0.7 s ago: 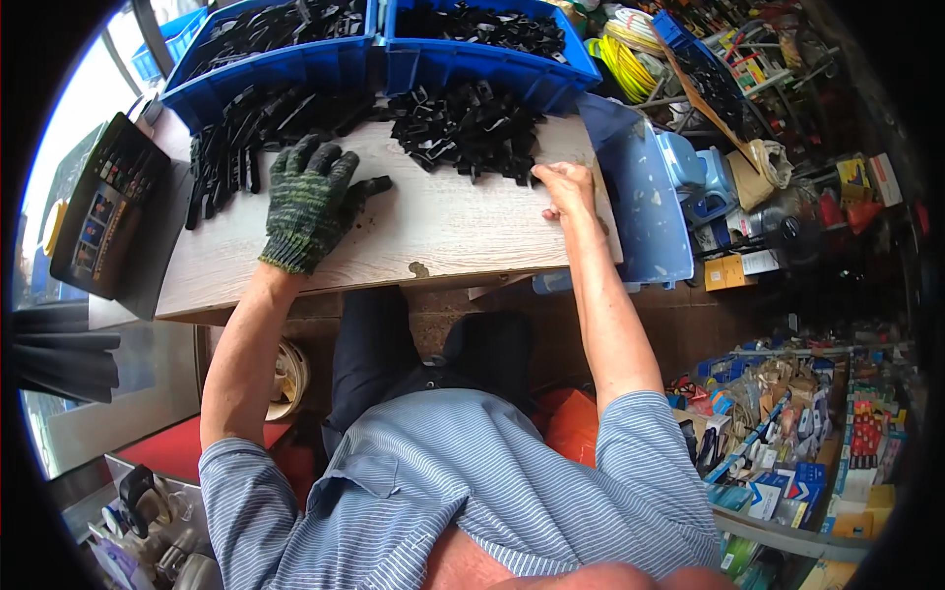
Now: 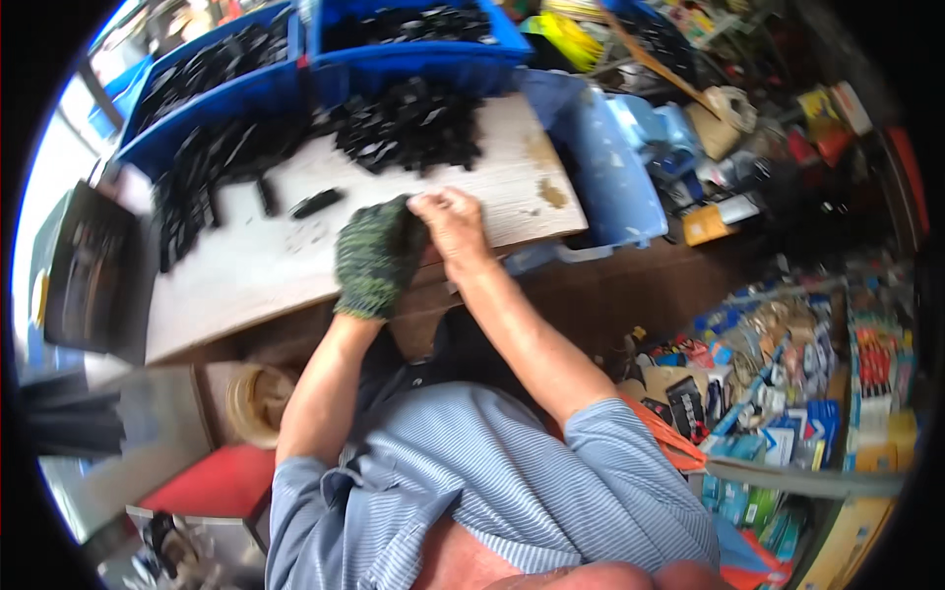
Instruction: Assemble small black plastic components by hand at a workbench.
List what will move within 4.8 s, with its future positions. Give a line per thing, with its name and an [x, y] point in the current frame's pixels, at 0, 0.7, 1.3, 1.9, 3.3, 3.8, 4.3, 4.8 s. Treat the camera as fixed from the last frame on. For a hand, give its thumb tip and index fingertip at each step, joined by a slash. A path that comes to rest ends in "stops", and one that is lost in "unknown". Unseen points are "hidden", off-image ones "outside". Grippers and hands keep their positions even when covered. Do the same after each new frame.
long black plastic housing: [316, 202] [322, 202] [428, 224] [442, 211] hidden hidden hidden hidden
long black plastic housing: [267, 195] [267, 195] [267, 195] [267, 195] [313, 200] [306, 204] [306, 204] [332, 219]
small black plastic clip: hidden [424, 212] [442, 207] hidden hidden hidden hidden hidden
small black plastic clip: hidden hidden hidden hidden [426, 167] [417, 184] hidden hidden
left hand: [421, 220]/[413, 214] [328, 204]/[307, 200] [421, 230]/[415, 220] [443, 217]/[425, 198] [310, 199]/[301, 191] [418, 209]/[407, 191] [405, 204]/[401, 200] [332, 215]/[318, 204]
right hand: [409, 200]/[413, 203] [427, 191]/[428, 216] [453, 191]/[436, 204] [452, 195]/[454, 217] [419, 157]/[430, 160] [417, 185]/[421, 194] [406, 173]/[412, 198] [433, 179]/[422, 193]

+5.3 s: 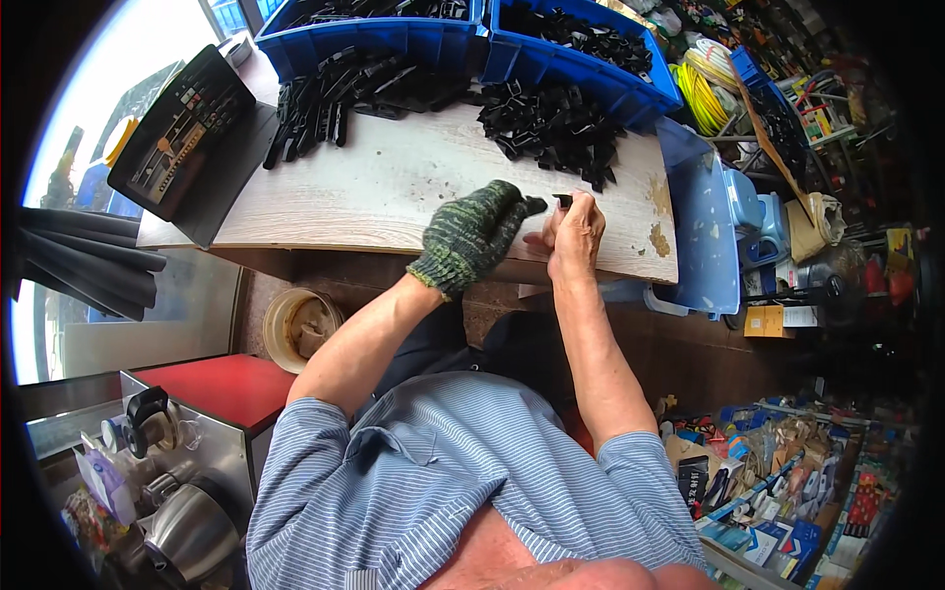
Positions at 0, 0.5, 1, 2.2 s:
long black plastic housing: [529, 208] [549, 210] [568, 213] hidden
left hand: [521, 213]/[519, 202] [556, 211]/[548, 191] [551, 214]/[542, 190] [564, 215]/[559, 192]
right hand: [576, 189]/[555, 198] [574, 200]/[565, 220] [596, 193]/[580, 216] [606, 183]/[607, 192]

